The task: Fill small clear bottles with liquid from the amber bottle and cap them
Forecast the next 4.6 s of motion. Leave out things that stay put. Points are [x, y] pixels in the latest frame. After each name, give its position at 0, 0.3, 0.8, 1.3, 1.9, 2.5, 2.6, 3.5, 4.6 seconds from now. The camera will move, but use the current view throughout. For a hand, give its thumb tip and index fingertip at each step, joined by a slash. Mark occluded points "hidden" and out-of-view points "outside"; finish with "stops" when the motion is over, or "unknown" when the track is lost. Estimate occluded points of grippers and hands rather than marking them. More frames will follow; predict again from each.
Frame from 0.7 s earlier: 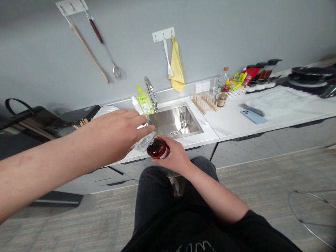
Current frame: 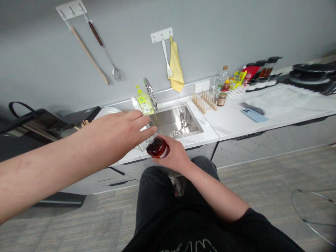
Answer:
amber bottle: [158, 148] [159, 148] [161, 148] [162, 147] [165, 149] [214, 125] [221, 122] [226, 118] [226, 118]
small clear bottle: [145, 139] [147, 138] [150, 139] [153, 138] [143, 143] [146, 157] [147, 157] [156, 155] [171, 154]
left hand: [131, 135]/[153, 133] [135, 136]/[156, 133] [140, 136]/[158, 135] [143, 136]/[161, 133] [148, 153]/[149, 134] [151, 160]/[145, 152] [151, 161]/[146, 153] [159, 161]/[153, 151] [112, 150]/[108, 147]
right hand: [152, 159]/[155, 136] [153, 159]/[157, 136] [154, 159]/[158, 136] [156, 158]/[160, 136] [160, 162]/[161, 139] [206, 128]/[215, 117] [213, 124]/[224, 114] [163, 160]/[164, 142] [167, 162]/[170, 148]

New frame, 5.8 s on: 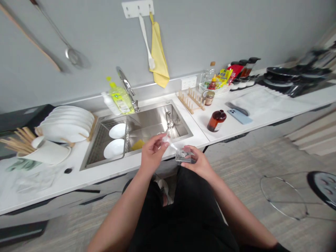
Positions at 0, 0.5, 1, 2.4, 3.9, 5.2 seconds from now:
small clear bottle: [184, 155] [165, 172] [162, 186] [164, 198] [161, 201] [165, 195]
white pump cap with tube: [166, 140] [157, 170] [152, 187] [155, 207] [149, 212] [155, 199]
left hand: [168, 141]/[166, 133] [162, 170]/[163, 163] [156, 183]/[156, 177] [158, 202]/[165, 185] [152, 204]/[159, 198] [158, 194]/[161, 187]
right hand: [181, 164]/[185, 148] [161, 181]/[166, 159] [157, 196]/[163, 172] [162, 208]/[164, 182] [159, 212]/[158, 185] [162, 205]/[162, 180]

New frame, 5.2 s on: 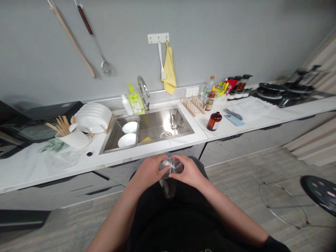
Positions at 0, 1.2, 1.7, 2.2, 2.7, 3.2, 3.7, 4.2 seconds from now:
amber bottle: [214, 121] [214, 121] [214, 121] [214, 121] [208, 130] [174, 161] [170, 163] [170, 164]
small clear bottle: [172, 167] [195, 119] stops
white pump cap with tube: [166, 164] [196, 116] stops
small black screw cap: [89, 154] [89, 154] [89, 154] [92, 150] [109, 153] [170, 151] [164, 158] [164, 161]
left hand: [167, 166]/[169, 162] [119, 153]/[117, 152] [97, 152]/[89, 149] [95, 153]/[94, 151] [117, 151]/[113, 149] [170, 153]/[167, 151] [168, 158]/[166, 158] [167, 159]/[166, 160]
right hand: [169, 176]/[170, 158] [190, 121]/[199, 116] [196, 133]/[200, 128] [207, 124]/[221, 118] [200, 134]/[208, 128] [168, 173]/[171, 154] [164, 174]/[166, 157] [164, 173]/[167, 157]

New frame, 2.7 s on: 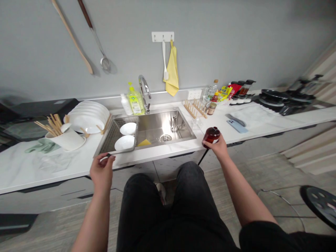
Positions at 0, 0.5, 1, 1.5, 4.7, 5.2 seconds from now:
amber bottle: [212, 137] [176, 172] [172, 174] [172, 174] [221, 126] [221, 126]
small black screw cap: [104, 161] [173, 161] [165, 169] [166, 171] [226, 120] [226, 120]
small clear bottle: hidden hidden hidden hidden [94, 156] [63, 159]
left hand: [114, 156]/[109, 154] [173, 164]/[170, 161] [170, 170]/[168, 170] [169, 171]/[169, 172] [99, 158]/[83, 159] [78, 157]/[59, 161]
right hand: [203, 141]/[211, 134] [169, 186]/[172, 163] [164, 186]/[167, 166] [164, 184]/[168, 166] [210, 140]/[214, 134] [194, 123]/[209, 115]

